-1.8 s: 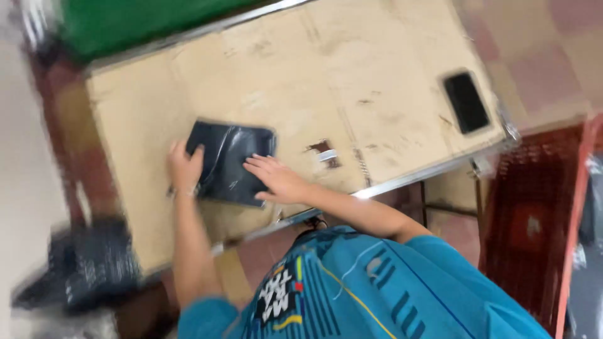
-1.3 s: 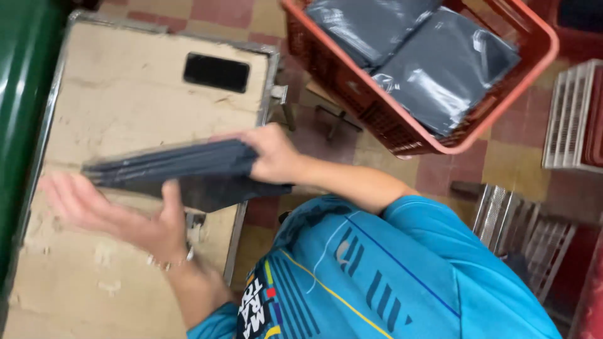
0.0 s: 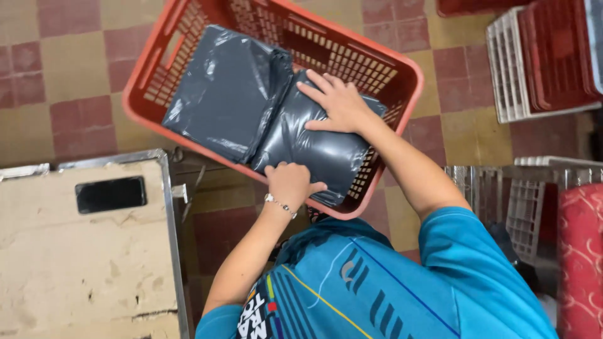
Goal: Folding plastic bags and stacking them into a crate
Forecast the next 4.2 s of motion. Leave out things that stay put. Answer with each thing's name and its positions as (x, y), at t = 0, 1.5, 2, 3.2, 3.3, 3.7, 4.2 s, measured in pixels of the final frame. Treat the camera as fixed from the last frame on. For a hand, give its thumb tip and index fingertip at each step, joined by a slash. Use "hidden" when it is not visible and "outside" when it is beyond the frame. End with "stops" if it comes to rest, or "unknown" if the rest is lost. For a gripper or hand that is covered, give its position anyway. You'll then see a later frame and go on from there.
stack of folded black plastic bags: (316, 141) (255, 207) hidden hidden hidden hidden hidden
left hand: (325, 188)/(300, 184) outside outside outside outside outside outside
right hand: (304, 128)/(299, 86) (119, 326)/(103, 315) (120, 313)/(107, 302) (73, 314)/(76, 310) (58, 316)/(57, 314) outside outside

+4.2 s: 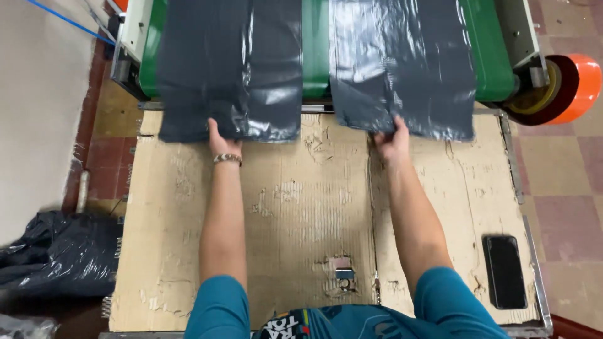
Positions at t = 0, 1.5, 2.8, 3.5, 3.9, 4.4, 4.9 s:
black plastic bag: (231, 71) (200, 286) (222, 217) (228, 278) (236, 285) (277, 295) (310, 268)
black plastic bag: (402, 66) (411, 175) stops
left hand: (209, 116)/(222, 121) (196, 286)/(175, 289) (253, 201)/(254, 201) (184, 234)/(175, 224) (219, 314)/(212, 302) (256, 260)/(265, 265) (272, 243)/(256, 236)
right hand: (401, 114)/(391, 123) (314, 208)/(314, 205) (288, 125)/(291, 117) (333, 257)/(322, 257) (328, 282)/(314, 261) (294, 326)/(285, 314) (328, 293)/(322, 291)

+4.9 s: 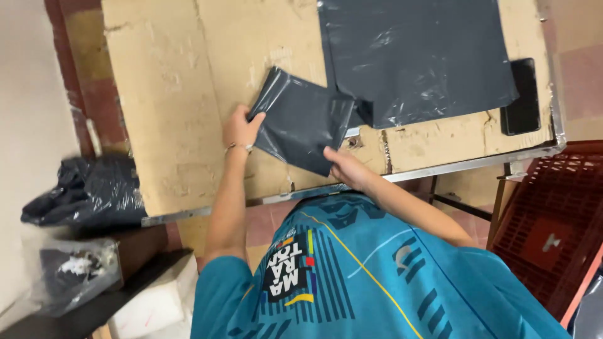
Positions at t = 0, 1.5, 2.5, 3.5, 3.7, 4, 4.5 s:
black plastic bag: (301, 121) (235, 112) stops
black plastic bag: (417, 58) (430, 89) (374, 43) (376, 38) (382, 28) (401, 57) (398, 81)
left hand: (264, 115)/(248, 113) (448, 190)/(452, 200) outside/(296, 4) (373, 19)/(365, 9) (335, 9)/(350, 21) (290, 27)/(320, 33) (307, 61)/(303, 65)
right hand: (325, 146)/(320, 147) (412, 102)/(421, 113) outside outside outside (482, 52)/(483, 52) (476, 86)/(471, 94)

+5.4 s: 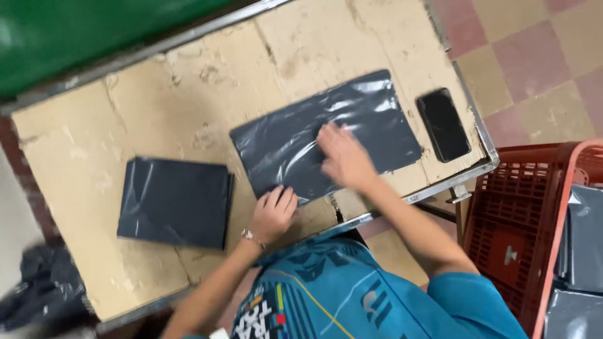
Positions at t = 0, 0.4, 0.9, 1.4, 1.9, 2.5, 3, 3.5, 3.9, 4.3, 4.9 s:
black plastic bag: (175, 202) (175, 202) (175, 202) (175, 202) hidden hidden (430, 293) hidden hidden hidden hidden
black plastic bag: (325, 137) (349, 151) (370, 144) (357, 171) (155, 226) (184, 254) (527, 335) outside outside outside outside
left hand: (302, 216)/(294, 195) (343, 181)/(338, 183) (328, 135)/(316, 137) (339, 177)/(322, 172) (124, 207)/(109, 217) (160, 224)/(148, 219) (459, 262)/(463, 205) (580, 304)/(576, 295) outside outside (397, 276)/(397, 256)
right hand: (323, 166)/(319, 137) (347, 210)/(343, 205) (395, 179)/(390, 180) (375, 176)/(382, 168) (222, 217)/(229, 211) (219, 239)/(227, 181) (483, 299)/(488, 288) outside outside outside outside

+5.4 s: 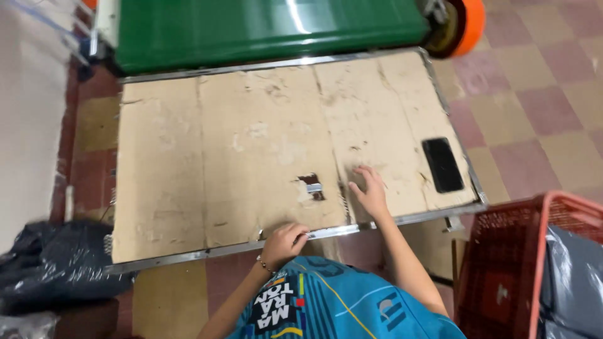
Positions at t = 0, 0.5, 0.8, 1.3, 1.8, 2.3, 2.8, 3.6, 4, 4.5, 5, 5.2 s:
black plastic bag: hidden hidden hidden hidden hidden (198, 26) (192, 86) (204, 156) (204, 158) (190, 173) (213, 127) (213, 126)
left hand: (308, 236)/(310, 232) (256, 198)/(256, 195) (246, 188)/(244, 187) (247, 158)/(247, 157) (228, 87)/(232, 91) (184, 65)/(205, 75) (172, 131)/(175, 133) (135, 188)/(140, 193) (147, 194)/(144, 197) (41, 223)/(89, 215) (151, 135)/(146, 142) (153, 138)/(146, 141)
right hand: (350, 184)/(354, 170) (342, 178)/(348, 165) (342, 178)/(347, 166) (337, 137)/(339, 136) (336, 77)/(334, 78) (337, 44)/(329, 54) (299, 135)/(279, 148) (263, 169)/(274, 165) (270, 172)/(275, 169) (335, 179)/(329, 171) (257, 90)/(260, 91) (259, 86)/(263, 89)

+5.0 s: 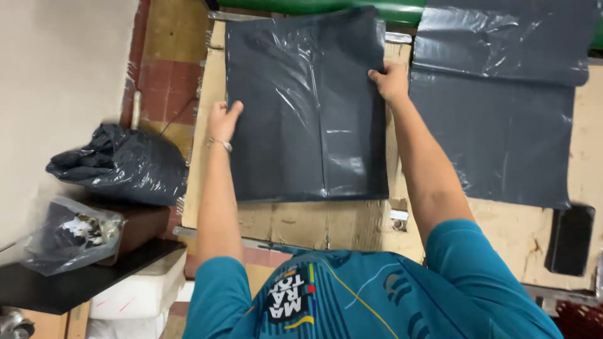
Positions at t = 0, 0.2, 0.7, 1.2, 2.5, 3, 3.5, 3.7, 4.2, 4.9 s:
black plastic bag: (306, 108) (306, 107) (307, 101) (304, 97) (304, 149) (306, 174) (326, 172) (305, 172) (325, 176) (325, 176)
black plastic bag: (499, 104) (499, 104) (499, 104) (499, 104) (499, 104) (499, 104) (499, 104) (457, 133) (433, 104) (473, 119)
left hand: (238, 102)/(230, 107) (239, 105)/(230, 105) (316, 124)/(311, 103) (287, 99)/(299, 94) (277, 160)/(256, 129) (288, 217)/(277, 217) (276, 156)/(269, 149) (279, 155)/(268, 136) (426, 185)/(435, 159) (421, 213)/(412, 206)
right hand: (369, 72)/(371, 73) (372, 67)/(376, 70) (358, 44)/(387, 32) (363, 50)/(368, 41) (339, 130)/(354, 103) (293, 229)/(289, 213) (358, 193)/(354, 195) (460, 182)/(465, 178) (522, 165)/(553, 169) outside

